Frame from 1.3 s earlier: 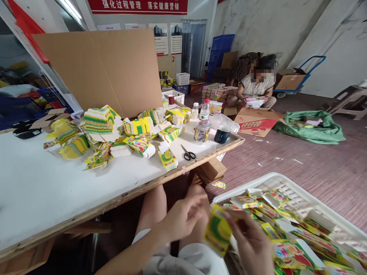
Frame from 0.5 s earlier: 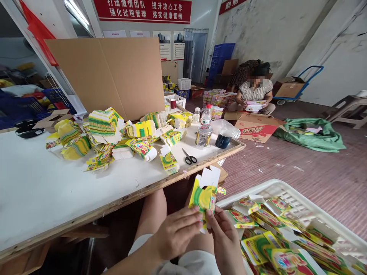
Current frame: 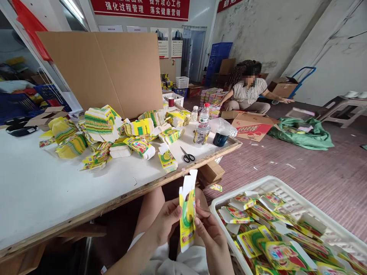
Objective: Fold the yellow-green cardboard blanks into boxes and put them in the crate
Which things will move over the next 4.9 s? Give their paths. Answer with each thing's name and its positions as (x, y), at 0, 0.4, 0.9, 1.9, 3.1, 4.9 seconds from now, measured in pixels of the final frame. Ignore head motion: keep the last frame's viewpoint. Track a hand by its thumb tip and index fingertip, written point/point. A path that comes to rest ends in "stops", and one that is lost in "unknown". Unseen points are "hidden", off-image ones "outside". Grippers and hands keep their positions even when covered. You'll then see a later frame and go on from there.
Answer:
yellow-green cardboard box: (188, 212) (191, 212) (197, 239) (193, 232) hidden hidden
yellow-green cardboard box: (167, 157) (167, 157) (167, 157) (167, 157) (205, 203) (193, 230)
left hand: (184, 209)/(197, 206) (189, 209)/(183, 193) (194, 236)/(192, 204) (191, 229)/(195, 208) (187, 228)/(194, 211) (192, 229)/(197, 209)
right hand: (196, 218)/(193, 210) (196, 217)/(196, 215) (205, 220)/(201, 220) (197, 219)/(198, 212) (205, 211)/(203, 206) (199, 218)/(199, 207)

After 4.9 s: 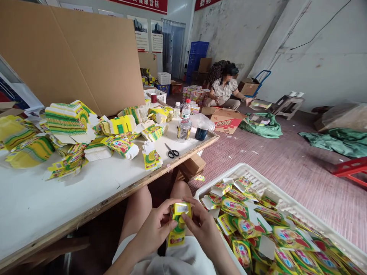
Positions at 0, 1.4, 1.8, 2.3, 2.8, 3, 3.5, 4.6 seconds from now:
yellow-green cardboard box: (151, 157) (162, 167) (182, 211) (177, 214) (181, 213) (181, 227) (180, 226) (223, 209)
left hand: (178, 223)/(182, 202) (153, 182)/(161, 171) (171, 208)/(172, 186) (175, 208)/(185, 201) (177, 211)/(169, 189) (180, 227)/(178, 205) (178, 223)/(179, 202) (178, 197)/(178, 179)
right hand: (184, 211)/(184, 200) (202, 204)/(195, 201) (190, 210)/(191, 203) (184, 215)/(180, 207) (185, 213)/(189, 199) (189, 213)/(184, 206) (192, 210)/(184, 208) (216, 204)/(221, 201)

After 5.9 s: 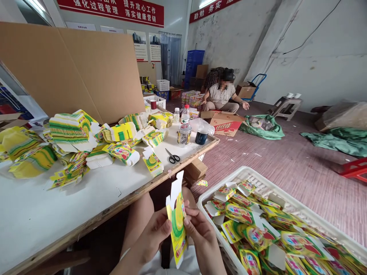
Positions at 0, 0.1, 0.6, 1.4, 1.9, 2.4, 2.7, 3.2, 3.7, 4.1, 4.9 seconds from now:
yellow-green cardboard box: (177, 222) (176, 223) (180, 215) (180, 238) (178, 234) (178, 234) (182, 237) (258, 199) (242, 193) stops
yellow-green cardboard box: (153, 162) (153, 162) (153, 162) (153, 162) (153, 162) (153, 162) (153, 162) (153, 162) (185, 194) (177, 208) (175, 211)
left hand: (170, 217)/(185, 204) (171, 221)/(185, 207) (177, 214)/(171, 196) (178, 242)/(173, 203) (173, 232)/(179, 208) (175, 234)/(181, 207) (182, 234)/(184, 208) (157, 173)/(155, 161) (175, 223)/(188, 215) (168, 203)/(177, 190) (174, 204)/(178, 206)
right hand: (185, 219)/(182, 212) (185, 221)/(182, 212) (182, 219)/(183, 218) (189, 217)/(186, 202) (179, 221)/(182, 210) (180, 220)/(181, 206) (188, 215)/(185, 209) (226, 212)/(230, 206) (198, 207)/(194, 205) (191, 217)/(188, 212) (177, 221)/(179, 231)

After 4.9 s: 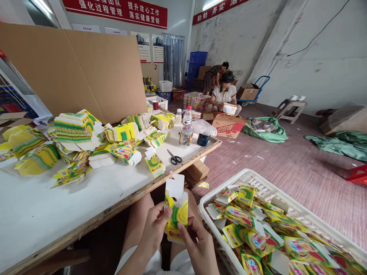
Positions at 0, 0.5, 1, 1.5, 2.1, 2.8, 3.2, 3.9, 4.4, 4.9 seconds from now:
yellow-green cardboard box: (177, 212) (181, 223) (180, 239) (175, 234) (174, 235) hidden hidden hidden hidden hidden
yellow-green cardboard box: (155, 163) (155, 163) (155, 163) (155, 163) (155, 163) (155, 163) (154, 163) (175, 214) (171, 214) (176, 217)
left hand: (176, 205)/(179, 207) (178, 221)/(173, 199) (182, 233)/(177, 202) (177, 229)/(183, 212) (175, 226)/(178, 208) (160, 176)/(157, 162) (155, 179)/(158, 174) (167, 209)/(174, 191) (172, 209)/(179, 209) (173, 215)/(167, 196)
right hand: (178, 222)/(180, 233) (189, 218)/(191, 210) (189, 220)/(186, 213) (181, 224)/(180, 210) (181, 220)/(181, 208) (232, 210)/(232, 204) (201, 208)/(199, 207) (188, 214)/(187, 209) (178, 222)/(178, 217) (181, 218)/(185, 209)

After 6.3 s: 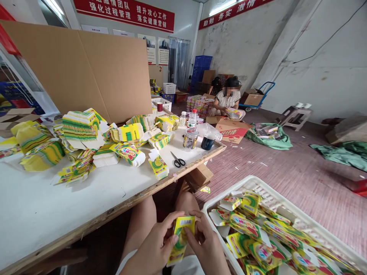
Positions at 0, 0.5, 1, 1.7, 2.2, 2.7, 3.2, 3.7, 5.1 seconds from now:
yellow-green cardboard box: (181, 238) (181, 237) (213, 217) hidden hidden hidden hidden hidden hidden
yellow-green cardboard box: (158, 164) (158, 164) (158, 164) (158, 165) (158, 166) (183, 207) (176, 222) (175, 222) (179, 239)
left hand: (180, 235)/(186, 213) (179, 234)/(184, 211) (177, 216)/(180, 194) (157, 181)/(162, 178) (154, 182)/(160, 176) (173, 234)/(172, 207) (167, 226)/(173, 197) (174, 226)/(182, 204) (178, 242)/(175, 220)
right hand: (186, 224)/(187, 213) (186, 224)/(186, 210) (213, 218)/(211, 212) (202, 216)/(199, 215) (196, 217)/(193, 216) (196, 217)/(190, 218) (184, 224)/(178, 223) (176, 228)/(173, 219) (186, 228)/(181, 221)

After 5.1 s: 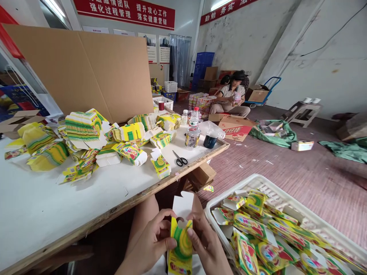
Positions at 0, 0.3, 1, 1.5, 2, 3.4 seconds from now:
yellow-green cardboard box: (161, 163) (161, 163) (161, 163) (161, 163) (161, 163) (196, 198)
left hand: (180, 242)/(177, 219) (185, 244)/(178, 212) (181, 231)/(185, 211) (182, 231)/(182, 210) (174, 192)/(168, 172) (182, 230)/(190, 218)
right hand: (188, 228)/(184, 221) (193, 223)/(190, 219) (187, 224)/(186, 212) (185, 223)/(186, 211) (245, 214)/(250, 210) (204, 216)/(201, 211)

